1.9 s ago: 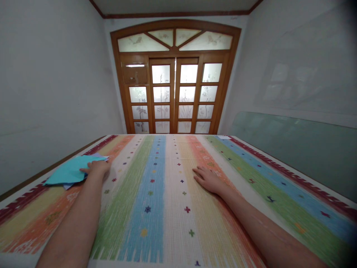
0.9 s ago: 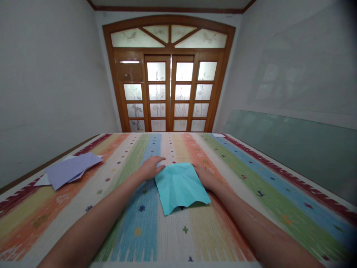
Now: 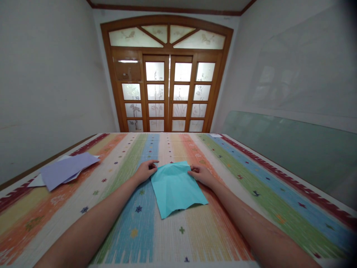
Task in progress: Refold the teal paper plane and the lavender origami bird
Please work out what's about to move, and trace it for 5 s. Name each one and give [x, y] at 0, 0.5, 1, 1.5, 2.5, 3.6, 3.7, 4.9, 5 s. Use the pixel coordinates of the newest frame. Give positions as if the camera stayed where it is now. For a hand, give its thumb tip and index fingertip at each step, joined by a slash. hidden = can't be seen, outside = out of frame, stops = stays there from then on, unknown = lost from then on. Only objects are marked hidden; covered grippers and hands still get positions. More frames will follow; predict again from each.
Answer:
teal paper sheet: [176, 187] [171, 181] [167, 173] [175, 178] [172, 191] [169, 183] [170, 188] [168, 205] [168, 205]
left hand: [158, 170]/[160, 163] [154, 163]/[154, 159] [149, 159]/[149, 155] [148, 158]/[150, 157] [171, 166]/[170, 163] [151, 177]/[148, 177] [152, 180]/[149, 179] [160, 200]/[171, 192] [161, 200]/[172, 192]
right hand: [188, 172]/[189, 173] [190, 167]/[188, 170] [188, 175]/[189, 175] [193, 166]/[192, 165] [187, 174]/[184, 166] [188, 164]/[184, 173] [185, 168]/[183, 173] [182, 183]/[181, 182] [182, 184]/[180, 181]

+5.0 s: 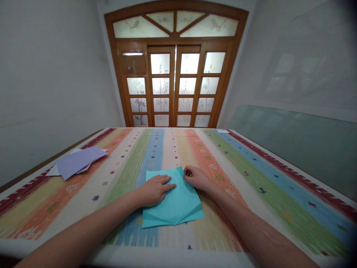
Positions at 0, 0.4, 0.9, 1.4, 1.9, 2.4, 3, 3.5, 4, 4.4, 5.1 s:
left hand: [165, 193]/[176, 186] [167, 187]/[177, 180] [167, 181]/[172, 173] [165, 179]/[169, 169] [165, 180]/[169, 169] [165, 180]/[170, 170] [165, 180]/[169, 170] [165, 180]/[169, 168] [167, 181]/[173, 173] [169, 181]/[173, 173] [173, 186]/[173, 172]
right hand: [187, 178]/[185, 176] [186, 181]/[181, 175] [185, 181]/[178, 174] [184, 187]/[173, 182] [182, 181]/[174, 175] [184, 179]/[178, 175] [180, 187]/[174, 185] [180, 188]/[174, 186] [180, 188]/[174, 186] [180, 189]/[174, 186] [178, 187]/[174, 183]

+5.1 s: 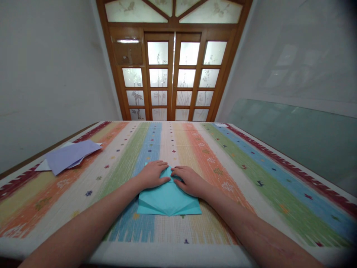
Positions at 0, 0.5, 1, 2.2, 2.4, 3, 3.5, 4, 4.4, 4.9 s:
teal paper sheet: [169, 194] [169, 194] [168, 193] [167, 192] [168, 193] [170, 186] [168, 168] [173, 165] [175, 164] [177, 164]
left hand: [170, 181]/[170, 167] [170, 181]/[170, 167] [170, 181]/[170, 166] [165, 173]/[163, 160] [161, 168]/[160, 155] [154, 161]/[157, 155] [149, 154]/[148, 156] [154, 161]/[148, 164] [151, 161]/[144, 164] [155, 158]/[152, 163]
right hand: [175, 182]/[170, 177] [190, 183]/[184, 186] [191, 174]/[195, 180] [179, 182]/[177, 176] [179, 182]/[177, 175] [183, 171]/[180, 166] [173, 197]/[164, 178] [185, 176]/[177, 176] [192, 173]/[182, 169] [190, 174]/[184, 176]

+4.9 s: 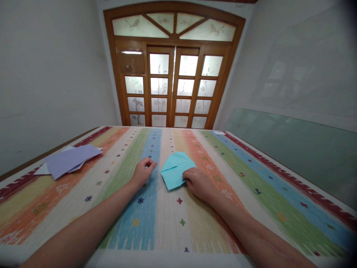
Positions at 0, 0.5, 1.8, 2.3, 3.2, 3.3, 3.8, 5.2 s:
teal paper sheet: [177, 170] [176, 175] [175, 173] [174, 173] [176, 173] [177, 173] [183, 176] [187, 184]
left hand: [156, 163]/[153, 168] [160, 169]/[157, 173] [164, 187]/[171, 183] [162, 185]/[173, 187] [167, 196]/[168, 195] [167, 196]/[168, 195] [164, 189]/[174, 185] [158, 178]/[163, 182]
right hand: [189, 180]/[184, 182] [194, 180]/[189, 184] [180, 179]/[183, 182] [179, 179]/[176, 175] [190, 186]/[184, 174] [194, 185]/[187, 171] [196, 167]/[192, 161] [193, 167]/[193, 159]

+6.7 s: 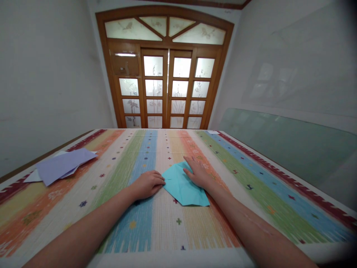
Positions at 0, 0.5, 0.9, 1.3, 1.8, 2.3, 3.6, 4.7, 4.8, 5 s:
teal paper sheet: [183, 184] [183, 185] [183, 184] [183, 191] [178, 201] [178, 202] [177, 203] [173, 206] [175, 205] [177, 202]
left hand: [163, 186]/[168, 187] [163, 186]/[167, 187] [163, 186]/[167, 187] [162, 185]/[166, 186] [160, 182]/[161, 183] [161, 184]/[161, 183] [160, 183]/[165, 180] [156, 181]/[160, 178] [156, 180]/[162, 175] [157, 180]/[161, 179]
right hand: [185, 170]/[184, 158] [185, 172]/[184, 159] [184, 174]/[182, 160] [185, 169]/[184, 159] [184, 173]/[187, 173] [183, 177]/[184, 172] [184, 179]/[186, 176] [190, 190]/[187, 183] [192, 185]/[190, 183] [193, 179]/[190, 179]

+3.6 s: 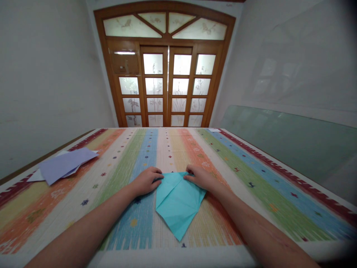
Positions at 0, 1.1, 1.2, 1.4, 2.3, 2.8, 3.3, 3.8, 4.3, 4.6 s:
teal paper sheet: [178, 201] [174, 205] [176, 203] [178, 200] [183, 207] [183, 210] [180, 216] [165, 223] stops
left hand: [161, 182]/[166, 178] [157, 179]/[161, 176] [157, 179]/[163, 174] [157, 179]/[162, 177] [162, 181]/[166, 181] [158, 182]/[161, 184] [162, 186]/[162, 184] [163, 185]/[166, 185] [158, 179]/[159, 178] [162, 189]/[162, 186]
right hand: [185, 177]/[187, 175] [191, 188]/[188, 181] [193, 183]/[191, 181] [194, 177]/[191, 177] [178, 182]/[180, 180] [181, 188]/[179, 187] [177, 191]/[174, 190] [174, 201]/[170, 196] [172, 207]/[168, 199] [174, 202]/[166, 199]

